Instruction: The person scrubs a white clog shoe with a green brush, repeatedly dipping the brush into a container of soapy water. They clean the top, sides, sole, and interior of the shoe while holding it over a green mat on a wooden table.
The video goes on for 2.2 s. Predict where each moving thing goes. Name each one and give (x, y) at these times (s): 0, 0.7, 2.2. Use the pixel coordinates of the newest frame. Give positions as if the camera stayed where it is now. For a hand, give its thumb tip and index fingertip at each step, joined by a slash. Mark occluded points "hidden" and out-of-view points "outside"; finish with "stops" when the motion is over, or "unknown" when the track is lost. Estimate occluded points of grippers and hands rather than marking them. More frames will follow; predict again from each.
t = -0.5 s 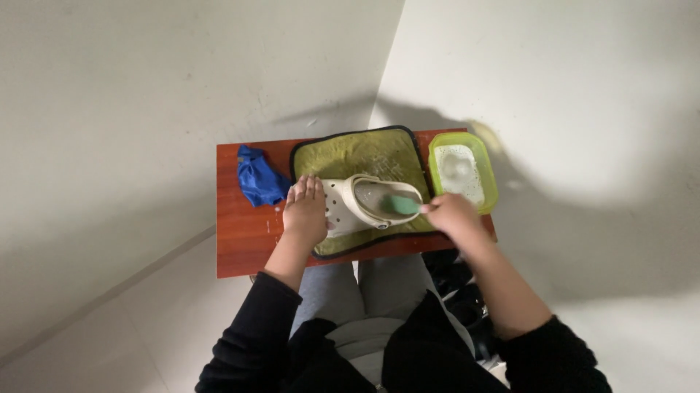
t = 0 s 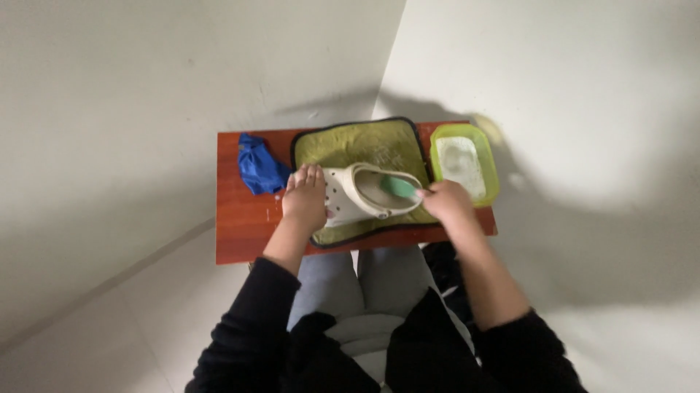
green brush: (401, 189) (382, 201) hidden
left hand: (329, 216)/(318, 169) (328, 214)/(314, 165) (332, 218)/(307, 181)
right hand: (416, 198)/(425, 202) (394, 207)/(399, 205) (376, 199)/(378, 200)

